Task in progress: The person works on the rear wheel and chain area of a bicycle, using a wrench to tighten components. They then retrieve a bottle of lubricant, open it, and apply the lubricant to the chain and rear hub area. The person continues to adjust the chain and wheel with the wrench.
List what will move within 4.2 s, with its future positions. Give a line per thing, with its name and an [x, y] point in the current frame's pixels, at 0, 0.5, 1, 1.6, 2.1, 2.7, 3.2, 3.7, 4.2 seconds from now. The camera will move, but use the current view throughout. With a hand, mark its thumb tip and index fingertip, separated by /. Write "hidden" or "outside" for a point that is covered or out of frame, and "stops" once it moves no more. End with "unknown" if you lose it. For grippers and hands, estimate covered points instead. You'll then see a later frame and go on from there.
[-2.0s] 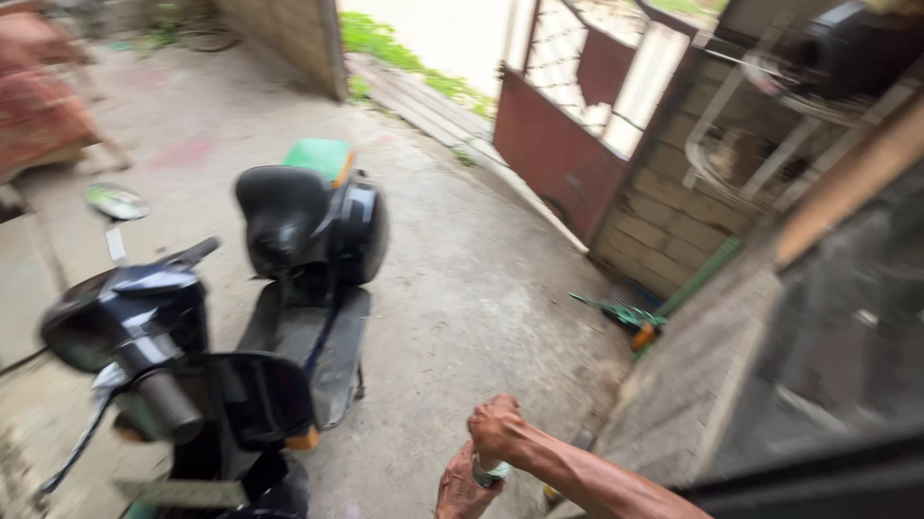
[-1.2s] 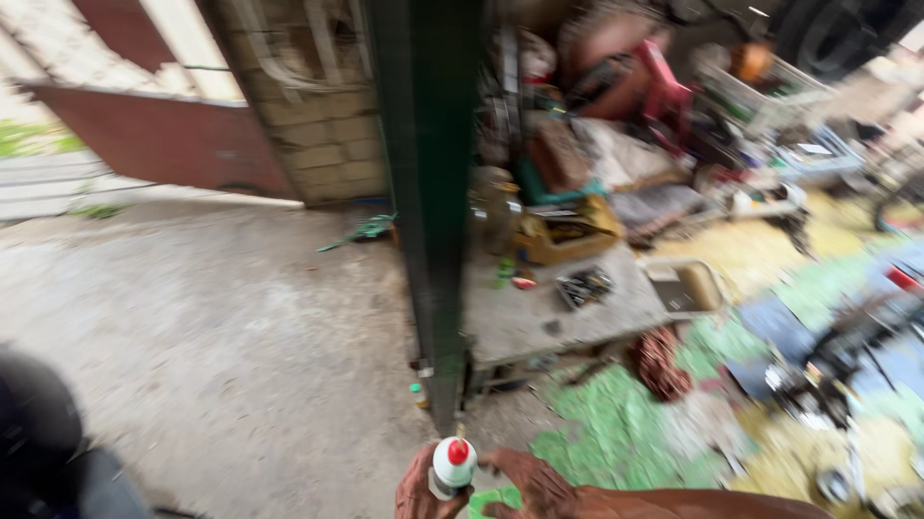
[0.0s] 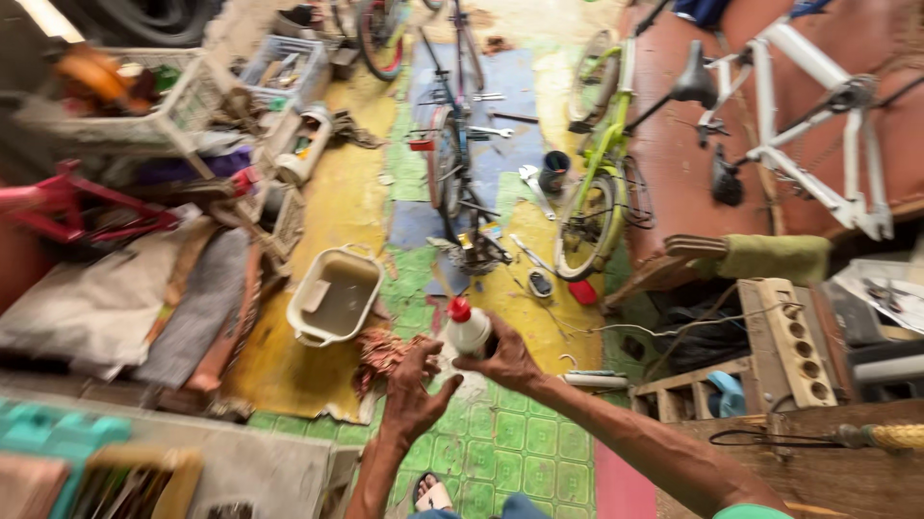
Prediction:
white oil bottle with red nozzle cap: [469, 333] [546, 230] [564, 175] [544, 204] [533, 229] [519, 243] stops
left hand: [460, 378]/[440, 342] [475, 265]/[466, 247] [486, 207]/[479, 200] [472, 214]/[468, 208] [448, 221]/[440, 218] [436, 233]/[425, 233] [468, 214]/[463, 206] [477, 221]/[476, 210] [477, 220]/[475, 209]
right hand: [457, 364]/[466, 318] [522, 244]/[539, 217] [547, 188]/[560, 167] [533, 213]/[546, 195] [525, 233]/[531, 219] [519, 252]/[517, 233] [518, 250]/[516, 234] [520, 253]/[518, 234] [516, 256]/[518, 242]

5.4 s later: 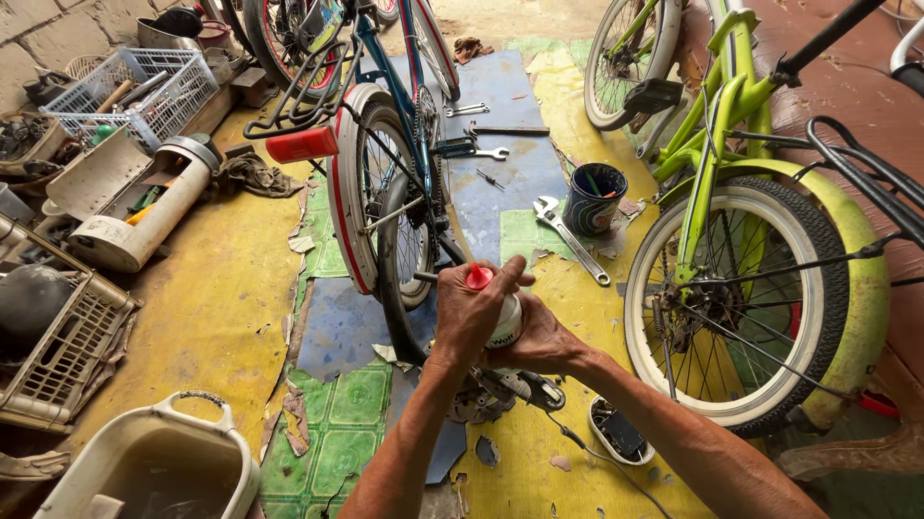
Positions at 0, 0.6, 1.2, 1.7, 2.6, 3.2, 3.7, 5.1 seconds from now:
white oil bottle with red nozzle cap: [498, 314] [479, 344] [480, 348] [472, 359] [428, 455] [432, 435] [431, 431] [447, 459]
left hand: [520, 261]/[518, 284] [472, 263]/[510, 267] [448, 267]/[470, 273] [454, 315]/[467, 287] [431, 311]/[429, 299] [441, 316]/[438, 304] stops
right hand: [483, 361]/[481, 318] [472, 387]/[454, 343] [481, 375]/[458, 338] [479, 373]/[452, 344] [402, 447]/[422, 433] [414, 411]/[425, 414] [417, 403]/[426, 406] [417, 475]/[433, 422]

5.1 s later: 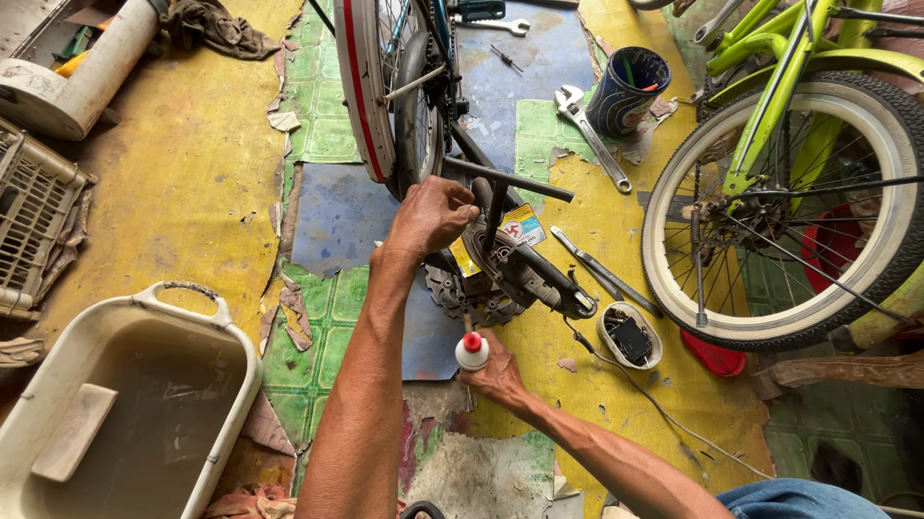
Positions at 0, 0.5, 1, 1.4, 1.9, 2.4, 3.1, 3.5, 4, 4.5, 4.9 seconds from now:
white oil bottle with red nozzle cap: [472, 353] [507, 351] [504, 363] stops
left hand: [474, 212]/[468, 199] [488, 205]/[483, 195] [503, 207]/[497, 195] [503, 208]/[497, 195] [497, 210]/[492, 197] [495, 209]/[491, 198] [495, 210]/[491, 200] [492, 211]/[488, 200] [496, 202]/[492, 191] [494, 174]/[483, 161] [491, 208]/[486, 170]
right hand: [441, 368]/[456, 318] [472, 347]/[501, 320] [489, 391]/[493, 309] [521, 305]/[519, 275] [524, 297]/[521, 271] [525, 301]/[518, 275] [519, 305]/[516, 274] [514, 304]/[513, 279] [581, 380]/[577, 382] [631, 178]/[623, 168] [622, 178]/[621, 159]

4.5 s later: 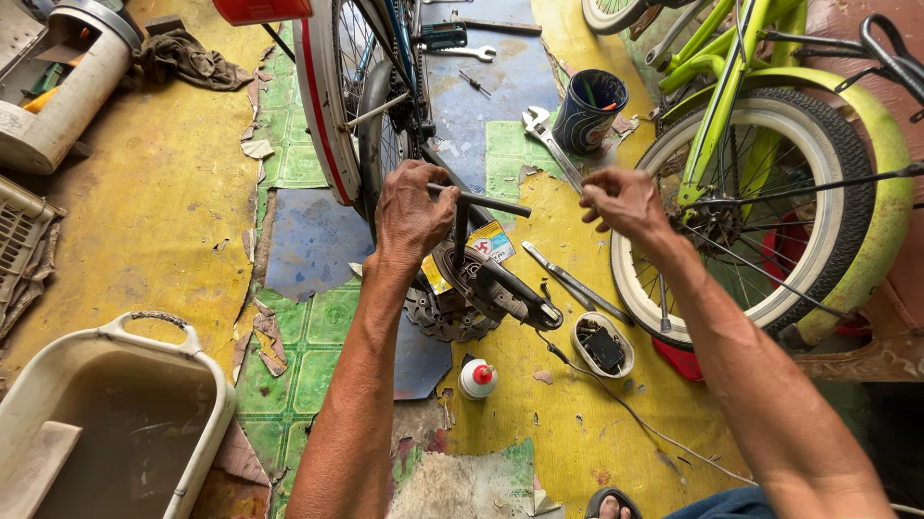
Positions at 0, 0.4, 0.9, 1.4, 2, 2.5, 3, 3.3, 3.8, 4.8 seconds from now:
left hand: [454, 194]/[444, 182] [454, 227]/[449, 191] [451, 234]/[450, 196] stops
right hand: [586, 193]/[580, 184] [578, 193]/[577, 176] [512, 217]/[507, 206] stops

